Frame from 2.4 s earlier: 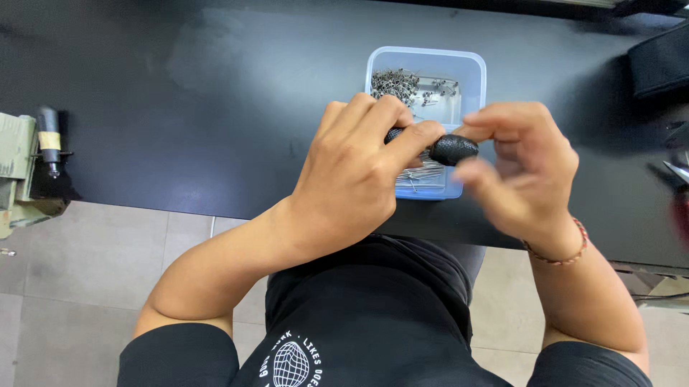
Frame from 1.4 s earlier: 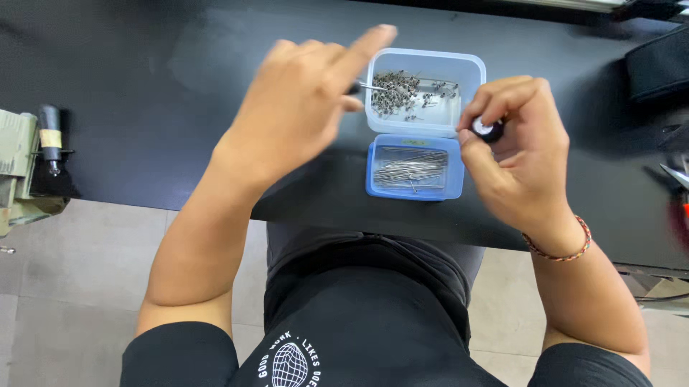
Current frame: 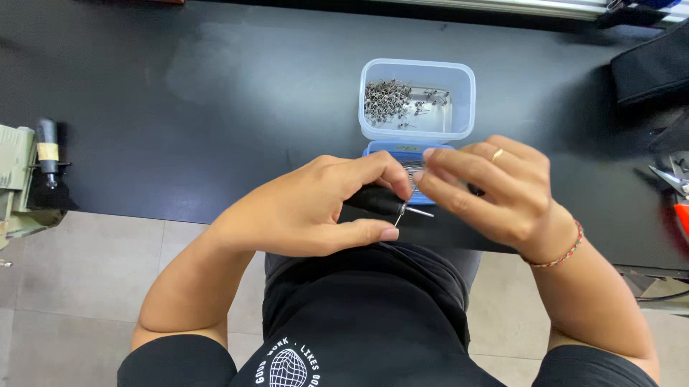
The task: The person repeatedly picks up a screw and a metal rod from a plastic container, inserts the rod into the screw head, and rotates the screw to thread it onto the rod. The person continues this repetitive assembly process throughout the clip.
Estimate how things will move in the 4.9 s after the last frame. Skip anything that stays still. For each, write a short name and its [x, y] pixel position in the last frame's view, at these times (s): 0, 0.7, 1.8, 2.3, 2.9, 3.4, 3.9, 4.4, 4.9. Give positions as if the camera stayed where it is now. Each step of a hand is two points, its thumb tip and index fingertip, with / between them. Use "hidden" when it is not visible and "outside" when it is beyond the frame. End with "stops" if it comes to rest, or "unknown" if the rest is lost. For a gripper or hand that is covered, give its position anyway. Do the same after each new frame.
black-handled tool with metal pin: [379, 201] [390, 161] [400, 160] [382, 148] [386, 147] [386, 149] [407, 160] [329, 98] [350, 170]
black oval winding knob: [476, 188] [450, 171] [450, 165] [440, 159] [446, 162] [445, 164] [444, 163] [459, 160] [465, 176]
thin metal wire: [401, 215] hidden [421, 163] [416, 165] [418, 163] [418, 163] [418, 159] hidden hidden
left hand: [392, 232]/[404, 200] [388, 166]/[399, 151] [396, 172]/[410, 144] [394, 154]/[421, 143] [410, 151]/[426, 145] [402, 153]/[425, 143] [404, 157]/[430, 131] [329, 113]/[346, 51] [349, 183]/[384, 149]
right hand: [431, 169]/[422, 178] [439, 187]/[454, 164] [446, 193]/[446, 147] [443, 190]/[464, 135] [443, 182]/[460, 150] [442, 178]/[455, 148] [425, 178]/[444, 147] [416, 157]/[417, 156] [425, 160]/[424, 162]

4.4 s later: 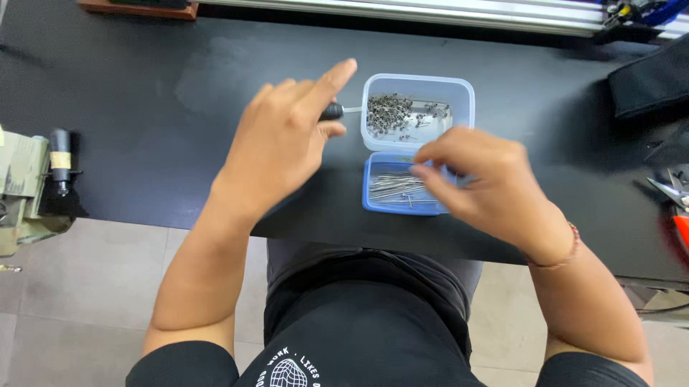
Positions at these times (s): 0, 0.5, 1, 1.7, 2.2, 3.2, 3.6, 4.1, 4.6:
black-handled tool with metal pin: [333, 111] [352, 180] [380, 213] [399, 178] [400, 178] [404, 174] [407, 175] [384, 163] [384, 162]
black oval winding knob: [458, 172] [463, 188] [469, 206] [454, 179] [432, 177] [440, 175] stops
thin metal wire: hidden hidden [402, 221] [407, 199] [410, 184] [418, 176] stops
left hand: [332, 125]/[349, 67] [351, 193]/[385, 160] [396, 233]/[402, 212] [389, 170]/[403, 170] [392, 173]/[410, 163] [409, 164]/[429, 118] [402, 164]/[423, 155] [402, 165]/[424, 159] [394, 163]/[425, 161]
right hand: [416, 168]/[417, 167] [426, 171]/[424, 173] [422, 189]/[419, 194] [450, 196]/[458, 161] [447, 188]/[444, 174] [464, 160]/[469, 228] [438, 192]/[452, 159] [437, 191]/[452, 161] [425, 195]/[444, 163]

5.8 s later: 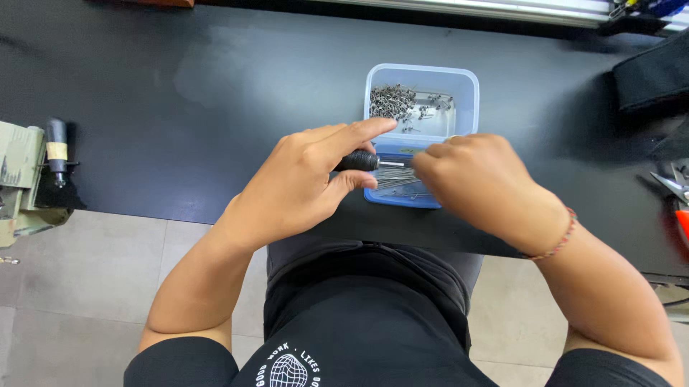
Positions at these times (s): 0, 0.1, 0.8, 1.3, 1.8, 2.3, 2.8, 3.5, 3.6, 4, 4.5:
black-handled tool with metal pin: [360, 161] [357, 168] [391, 204] [397, 173] [402, 171] [394, 158] [393, 157] [385, 150] [410, 160] [388, 151] [356, 102]
black oval winding knob: hidden hidden hidden [449, 171] [439, 170] [452, 167] [452, 171] [447, 164] [451, 162] [446, 167] [475, 141]
thin metal wire: hidden hidden [409, 208] [405, 174] [415, 174] [428, 203] [425, 195] [420, 165] [425, 161] [420, 167] hidden
left hand: [373, 177]/[391, 126] [361, 183]/[393, 140] [402, 222]/[420, 202] [392, 175]/[402, 165] [399, 175]/[412, 159] [382, 157]/[443, 147] [385, 159]/[444, 151] [400, 154]/[426, 146] [416, 155]/[438, 110] [391, 157]/[430, 148] [356, 117]/[390, 56]
right hand: [443, 169]/[445, 182] [427, 167]/[438, 171] [426, 193]/[416, 192] [456, 181]/[469, 148] [462, 186]/[450, 159] [474, 135]/[457, 223] [473, 136]/[474, 217] [443, 194]/[466, 151] [456, 174]/[457, 149] [435, 196]/[449, 152] [454, 145]/[479, 138]

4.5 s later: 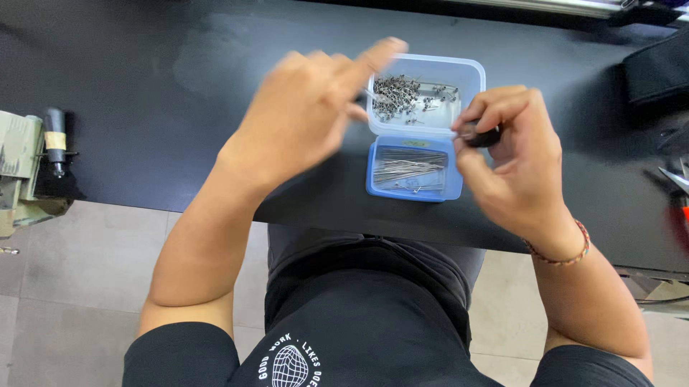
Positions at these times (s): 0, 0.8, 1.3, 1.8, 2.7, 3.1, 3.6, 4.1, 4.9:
black-handled tool with metal pin: [358, 91] [381, 196] [403, 186] [409, 164] [393, 147] [415, 157] [415, 155] [415, 154] [378, 110]
black oval winding knob: [481, 133] [473, 193] [489, 161] [446, 167] [452, 160] [453, 162] [453, 161] [453, 160] [471, 136]
thin metal wire: hidden [408, 206] [420, 187] [417, 167] [425, 195] [426, 173] [430, 160] [430, 159] hidden
left hand: [359, 108]/[394, 44] [397, 218]/[406, 194] [411, 200]/[424, 181] [405, 167]/[415, 155] [416, 148]/[444, 138] [404, 148]/[443, 92] [414, 147]/[445, 94] [414, 146]/[448, 96] [380, 134]/[421, 52]
right hand: [459, 137]/[486, 129] [430, 181]/[414, 189] [442, 161]/[428, 158] [458, 179]/[460, 161] [477, 130]/[482, 216] [479, 131]/[464, 209] [481, 146]/[460, 206] [475, 146]/[464, 203] [447, 144]/[471, 128]

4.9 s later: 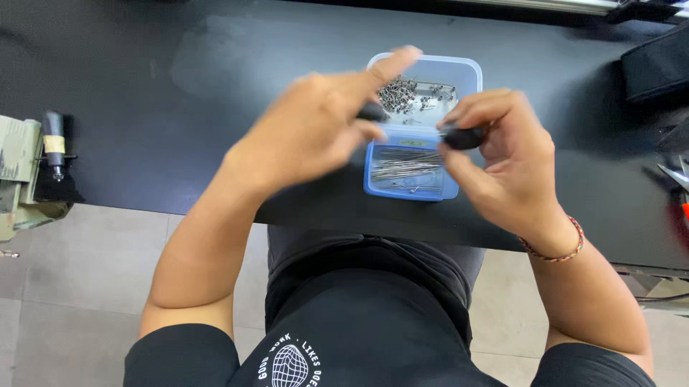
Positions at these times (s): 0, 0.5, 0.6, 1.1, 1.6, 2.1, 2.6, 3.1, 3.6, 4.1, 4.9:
black-handled tool with metal pin: [371, 112] [349, 140] [347, 154] [385, 198] [399, 196] [401, 169] [405, 165] [391, 150] [394, 152] [395, 153] [387, 148]
black oval winding knob: [464, 137] hidden hidden hidden [493, 174] [454, 170] [437, 163] [449, 162] [456, 165] [456, 168] [448, 163]
thin metal wire: hidden hidden hidden [408, 207] [417, 201] [410, 173] [415, 174] [418, 193] [429, 188] [432, 175] [422, 164]
left hand: [375, 136]/[412, 54] [361, 157]/[374, 105] [355, 168]/[377, 128] [401, 220]/[407, 194] [410, 213]/[428, 193] [391, 161]/[408, 157] [395, 168]/[413, 154] [396, 150]/[436, 140] [389, 149]/[445, 146] [407, 155]/[445, 148] [409, 150]/[429, 141]
right hand: [441, 145]/[463, 129] [433, 163]/[441, 173] [423, 159]/[437, 163] [418, 184]/[421, 188] [440, 168]/[434, 170] [465, 182]/[468, 151] [465, 177]/[436, 180] [473, 129]/[448, 210] [479, 129]/[473, 206] [480, 133]/[470, 210] [431, 175]/[448, 146]

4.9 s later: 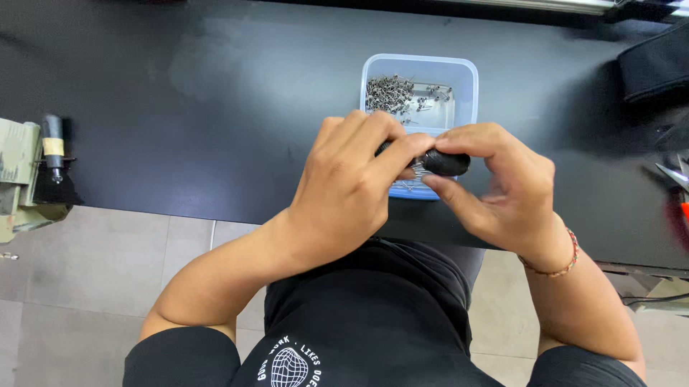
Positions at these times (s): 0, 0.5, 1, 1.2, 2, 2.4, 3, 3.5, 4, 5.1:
black-handled tool with metal pin: [384, 148] [345, 98] [349, 158] [367, 191] [393, 161] [392, 159] [395, 153] [383, 142] [383, 140] [379, 143]
black oval winding knob: [446, 162] [483, 132] [479, 147] [477, 152] [472, 174] [448, 160] [440, 158] stops
thin metal wire: hidden hidden hidden hidden hidden [401, 161] [418, 199] [425, 160] [413, 157] [413, 158]
left hand: [406, 150]/[426, 140] [336, 107]/[365, 44] [357, 175]/[381, 127] [382, 202]/[391, 184] [391, 164]/[405, 151] [390, 158]/[396, 150] [394, 168]/[411, 136] [379, 146]/[419, 138] [382, 145]/[420, 137] [392, 148]/[422, 137]
right hand: [429, 175]/[446, 145] [468, 138]/[479, 130] [424, 159]/[429, 161] [432, 168]/[422, 177] [473, 191]/[458, 177] [454, 174]/[455, 157] [460, 185]/[440, 152] [457, 171]/[469, 118] [462, 147]/[458, 119] [422, 182]/[443, 143]

